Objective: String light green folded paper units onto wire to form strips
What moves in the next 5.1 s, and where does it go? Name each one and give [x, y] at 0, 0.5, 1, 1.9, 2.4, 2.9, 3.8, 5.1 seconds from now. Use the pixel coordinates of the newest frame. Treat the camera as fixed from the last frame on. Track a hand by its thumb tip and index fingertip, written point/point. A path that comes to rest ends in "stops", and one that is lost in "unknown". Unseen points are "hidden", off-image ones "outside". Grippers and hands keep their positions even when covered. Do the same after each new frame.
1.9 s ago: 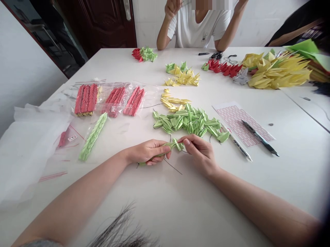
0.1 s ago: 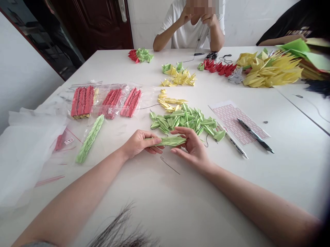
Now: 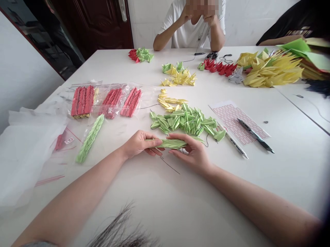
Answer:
light green folded paper strip on wire: [170, 143] [169, 147] [169, 148] [169, 143] [168, 144] [167, 146] [165, 143] [161, 153]
left hand: [166, 142]/[164, 146] [165, 145]/[163, 149] [166, 146]/[164, 151] [163, 151]/[165, 136] [163, 142]/[165, 136] [163, 145]/[165, 136] [165, 144]/[166, 139] [168, 151]/[166, 157]
right hand: [169, 150]/[168, 136] [168, 153]/[165, 141] [168, 154]/[164, 143] [170, 149]/[169, 139] [169, 151]/[166, 139] [169, 153]/[164, 141] [171, 146]/[170, 137] [169, 152]/[166, 144]

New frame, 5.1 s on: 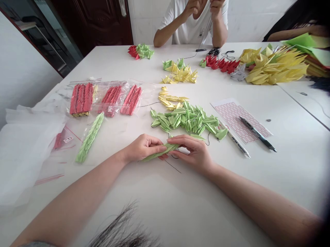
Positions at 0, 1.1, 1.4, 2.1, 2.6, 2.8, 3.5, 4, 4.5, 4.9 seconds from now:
light green folded paper strip on wire: [162, 152] [164, 153] [164, 155] [155, 148] [152, 152] [153, 151] [139, 130] [109, 118] [136, 137] [144, 140]
light green folded paper unit: hidden hidden hidden hidden hidden hidden hidden hidden [192, 149] [179, 136]
left hand: [169, 150]/[167, 156] [168, 153]/[164, 160] [169, 155]/[163, 162] [164, 142]/[163, 147] [164, 148]/[160, 151] [164, 148]/[160, 152] [147, 125]/[147, 131] [117, 108]/[120, 108] [143, 140]/[139, 144] [183, 127]/[182, 128]
right hand: [170, 151]/[168, 143] [168, 149]/[171, 152] [168, 150]/[171, 153] [174, 141]/[174, 148] [185, 133]/[179, 138] [185, 132]/[180, 138] [199, 143]/[190, 143] [184, 146]/[175, 140] [200, 154]/[195, 147] [185, 139]/[184, 131]

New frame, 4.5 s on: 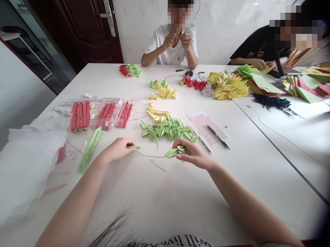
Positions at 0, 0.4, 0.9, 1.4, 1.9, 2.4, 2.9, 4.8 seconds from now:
light green folded paper strip on wire: [131, 147] [137, 149] [149, 152] stops
light green folded paper unit: [171, 153] [161, 144] [159, 141] [159, 140] [158, 137] [161, 139] [160, 139] [161, 145]
left hand: [137, 149]/[134, 152] [163, 139]/[164, 138] [160, 141]/[159, 151] [159, 142]/[158, 146] [161, 142]/[160, 140] [167, 145]/[162, 142] [166, 146]/[158, 145] [166, 150]/[163, 148]
right hand: [175, 155]/[174, 151] [165, 146]/[165, 141] [167, 145]/[167, 147] [169, 151]/[167, 149] [162, 139]/[166, 137] [161, 139]/[164, 132] [164, 134]/[161, 134] [174, 131]/[172, 131]

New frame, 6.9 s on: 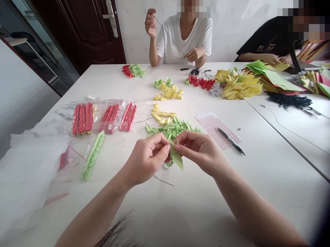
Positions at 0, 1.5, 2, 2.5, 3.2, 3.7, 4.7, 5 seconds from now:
light green folded paper unit: [176, 158] [176, 158] [174, 144] [177, 154] [174, 164] [174, 159] [180, 159] [179, 160]
left hand: [172, 146]/[169, 153] [173, 149]/[171, 157] [172, 150]/[167, 146] [177, 166]/[178, 163] [182, 175]/[179, 167] [179, 167]/[182, 161] [176, 168]/[187, 158] [177, 171]/[185, 159]
right hand: [171, 149]/[175, 148] [172, 142]/[172, 147] unknown

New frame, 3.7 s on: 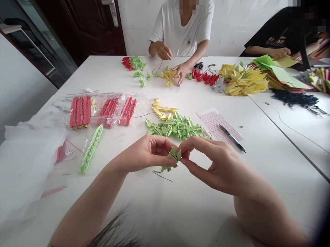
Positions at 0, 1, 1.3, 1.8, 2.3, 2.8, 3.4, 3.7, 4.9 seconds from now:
light green folded paper unit: [174, 155] [180, 155] [179, 156] [170, 137] [159, 142] [169, 142] [170, 139] [172, 141] [168, 139]
left hand: [179, 163]/[182, 157] [176, 164]/[188, 154] [177, 167]/[186, 155] [171, 147]/[172, 144] [158, 142]/[157, 150] [174, 136]/[168, 140] [173, 151]/[171, 144] [173, 156]/[171, 149] [173, 141]/[168, 143]
right hand: [186, 158]/[181, 158] [187, 141]/[192, 152] [185, 140]/[191, 151] [177, 128]/[168, 130] [167, 147]/[168, 151] [176, 130]/[177, 138] [176, 131]/[179, 135] [176, 130]/[179, 134] [170, 132]/[173, 143]

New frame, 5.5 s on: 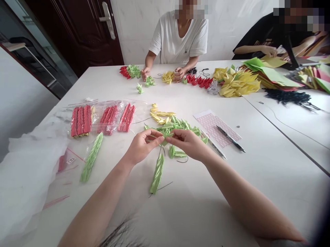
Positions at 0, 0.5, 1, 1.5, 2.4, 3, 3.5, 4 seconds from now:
light green folded paper strip on wire: [157, 174] [161, 160] [156, 147] [146, 164] [157, 155] [160, 143] [163, 141] [165, 143]
light green folded paper unit: [165, 135] [187, 125] [186, 124] [169, 135] [176, 132] [182, 132] [180, 133] [181, 136]
left hand: [164, 138]/[162, 136] [173, 155]/[171, 153] [173, 153]/[167, 144] [168, 138]/[164, 143] [166, 141]/[168, 145] [168, 148]/[157, 150] [168, 149]/[159, 151] [171, 152]/[162, 152]
right hand: [164, 139]/[177, 144] [187, 122]/[190, 132] [185, 124]/[192, 133] [173, 138]/[174, 141] [175, 131]/[176, 136] [182, 131]/[181, 135] [180, 133]/[179, 138] [180, 138]/[178, 141]

